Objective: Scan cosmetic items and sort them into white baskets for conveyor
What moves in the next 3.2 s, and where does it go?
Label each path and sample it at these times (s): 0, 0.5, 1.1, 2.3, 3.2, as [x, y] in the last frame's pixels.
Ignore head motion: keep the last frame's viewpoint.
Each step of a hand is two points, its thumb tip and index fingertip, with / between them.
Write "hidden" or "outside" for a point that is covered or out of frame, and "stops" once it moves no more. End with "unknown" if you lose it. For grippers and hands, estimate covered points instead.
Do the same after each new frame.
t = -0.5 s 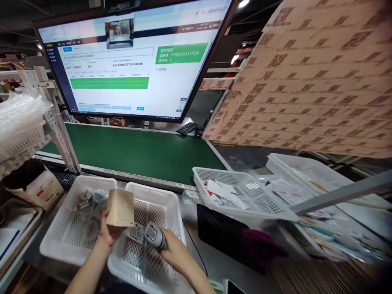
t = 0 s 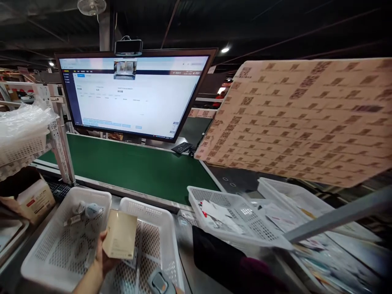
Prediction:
gray handheld barcode scanner: [150, 259] [155, 260] [160, 275] [132, 268] [138, 270]
small beige cosmetic box: [120, 235] [122, 216] [131, 219] [138, 231] [138, 231]
round jar with pale blue lid: [93, 211] [93, 211] [93, 211] [119, 234] [120, 258]
small round gray cosmetic jar: [78, 207] [78, 207] [78, 207] [78, 207] [94, 206]
left hand: [108, 231]/[116, 231] [111, 210]/[119, 209] [126, 218]/[129, 215] [113, 228]/[120, 228] [93, 197]/[96, 199]

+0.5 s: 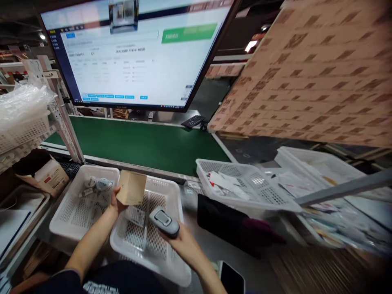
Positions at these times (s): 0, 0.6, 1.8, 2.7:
gray handheld barcode scanner: [164, 221] [168, 232] [143, 227] [149, 229]
small beige cosmetic box: [132, 188] [140, 190] [148, 199] [148, 199]
round jar with pale blue lid: [103, 185] [103, 185] [130, 202] [132, 221]
small round gray cosmetic jar: [91, 183] [91, 183] [91, 183] [105, 181]
left hand: [121, 183]/[128, 182] [136, 190]/[139, 187] [125, 198]/[131, 197] [103, 173]/[107, 175]
right hand: [158, 228]/[159, 217] [162, 237]/[163, 226] [148, 240]/[144, 226] [152, 240]/[148, 228]

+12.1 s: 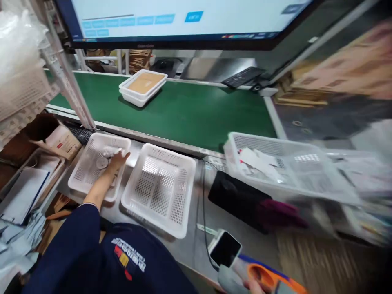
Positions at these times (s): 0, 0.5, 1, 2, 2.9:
gray handheld barcode scanner: hidden [244, 256] [212, 219] hidden [156, 193]
white perforated plastic basket: [159, 189] [159, 189] [167, 182] [158, 188] [162, 186]
white barcode label slip: [130, 158] [144, 176] [162, 199] [161, 202] hidden

